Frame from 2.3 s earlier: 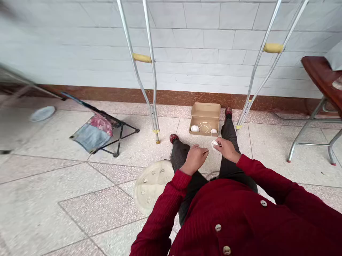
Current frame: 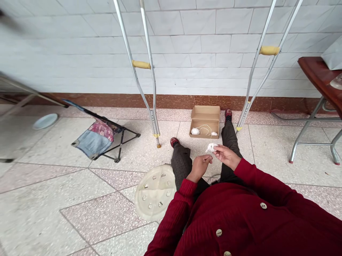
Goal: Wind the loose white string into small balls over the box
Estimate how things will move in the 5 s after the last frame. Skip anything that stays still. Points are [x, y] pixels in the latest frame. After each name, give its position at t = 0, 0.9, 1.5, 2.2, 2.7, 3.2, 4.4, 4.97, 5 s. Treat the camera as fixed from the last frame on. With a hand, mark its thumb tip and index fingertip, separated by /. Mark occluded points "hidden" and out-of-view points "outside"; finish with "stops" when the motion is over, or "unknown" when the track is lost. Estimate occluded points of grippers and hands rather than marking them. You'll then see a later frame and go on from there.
small ball of white string: [211, 148] [212, 161] [214, 143] [212, 148] [214, 142] [219, 137] [211, 130] stops
left hand: [211, 157]/[212, 163] [206, 156]/[206, 162] [212, 158]/[212, 164] [209, 155]/[210, 161] [214, 153]/[214, 161] [218, 154]/[219, 163] [215, 135]/[217, 133] [211, 140]/[215, 140] [211, 140]/[215, 141]
right hand: [213, 148]/[216, 147] [214, 161]/[216, 160] [215, 146]/[219, 146] [214, 150]/[218, 150] [215, 144]/[220, 145] [220, 139]/[225, 140] [214, 130]/[216, 131] stops

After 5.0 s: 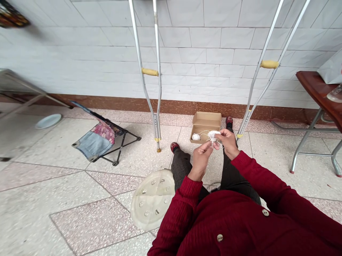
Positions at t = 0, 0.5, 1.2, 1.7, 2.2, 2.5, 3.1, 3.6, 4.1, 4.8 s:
small ball of white string: [213, 135] [213, 145] [216, 158] [218, 144] [219, 148] [216, 165] [215, 149] [217, 147] [213, 158] [216, 157]
left hand: [215, 145]/[218, 146] [209, 153]/[210, 160] [211, 158]/[211, 164] [216, 159]/[216, 166] [219, 160]/[218, 166] [211, 158]/[211, 161] [213, 159]/[213, 166] [217, 159]/[216, 166] [210, 161]/[212, 166] [213, 152]/[210, 156]
right hand: [215, 134]/[219, 136] [215, 145]/[219, 145] [218, 158]/[222, 157] [221, 147]/[225, 148] [221, 148]/[225, 150] [218, 165]/[222, 164] [218, 151]/[222, 152] [219, 148]/[223, 150] [216, 160]/[212, 155] [215, 158]/[217, 157]

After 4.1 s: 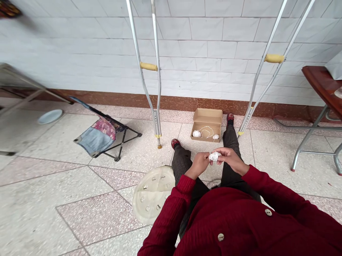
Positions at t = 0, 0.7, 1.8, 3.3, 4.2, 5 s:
small ball of white string: [214, 156] [217, 155] [217, 142] [213, 164] [212, 163] [208, 167]
left hand: [210, 159]/[212, 164] [213, 151]/[210, 154] [213, 158]/[213, 165] [208, 156]/[209, 162] [209, 156]/[206, 161] [207, 158]/[206, 164]
right hand: [216, 159]/[213, 153] [215, 157]/[217, 156] [218, 146]/[218, 145] [216, 164]/[215, 161] [216, 167]/[213, 161] [211, 170]/[207, 165]

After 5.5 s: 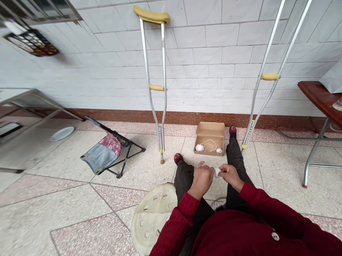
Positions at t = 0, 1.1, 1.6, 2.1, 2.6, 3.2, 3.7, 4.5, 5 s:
small ball of white string: [217, 172] [216, 190] [218, 165] [218, 182] [219, 158] [218, 178] [218, 165] [219, 161] [220, 174]
left hand: [213, 170]/[213, 175] [214, 170]/[214, 174] [219, 172]/[218, 177] [212, 167]/[212, 171] [216, 169]/[216, 176] [214, 167]/[212, 172] [218, 169]/[217, 175] [216, 175]/[215, 185] [215, 166]/[213, 170]
right hand: [219, 174]/[219, 171] [221, 189]/[218, 185] [221, 167]/[222, 164] [223, 182]/[221, 180] [220, 161]/[221, 158] [220, 178]/[219, 174] [219, 170]/[218, 162] [220, 165]/[220, 161] [218, 177]/[221, 174]

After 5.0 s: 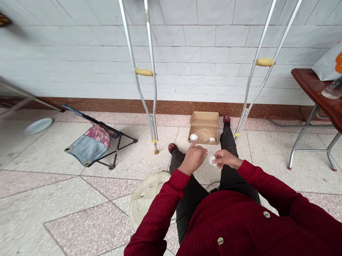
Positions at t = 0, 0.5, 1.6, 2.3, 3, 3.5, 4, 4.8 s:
small ball of white string: [213, 160] [212, 163] [214, 173] [213, 149] [212, 169] [215, 152] [213, 151] [217, 152]
left hand: [208, 153]/[206, 157] [206, 157]/[207, 160] [208, 157]/[208, 160] [209, 153]/[210, 163] [209, 158]/[207, 163] [213, 157]/[212, 163] [213, 161]/[212, 170] [215, 160]/[215, 165]
right hand: [211, 163]/[214, 161] [215, 164]/[213, 163] [215, 175]/[215, 171] [211, 151]/[215, 148] [215, 170]/[213, 167] [216, 154]/[217, 151] [215, 152]/[214, 147] [216, 154]/[218, 151]

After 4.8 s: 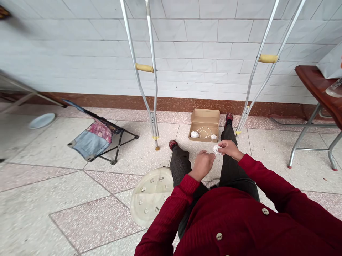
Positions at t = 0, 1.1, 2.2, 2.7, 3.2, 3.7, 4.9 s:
small ball of white string: [216, 149] [216, 148] [215, 148] [217, 153] [214, 170] [213, 143] [213, 147]
left hand: [215, 157]/[214, 162] [211, 160]/[210, 166] [209, 157]/[209, 162] [213, 155]/[211, 159] [207, 154]/[207, 158] [213, 156]/[214, 164] [211, 157]/[211, 163]
right hand: [216, 151]/[218, 148] [215, 148]/[217, 147] [216, 149]/[216, 146] [215, 153]/[217, 150] [216, 169]/[213, 165] [213, 144]/[215, 141] [214, 147]/[215, 145]

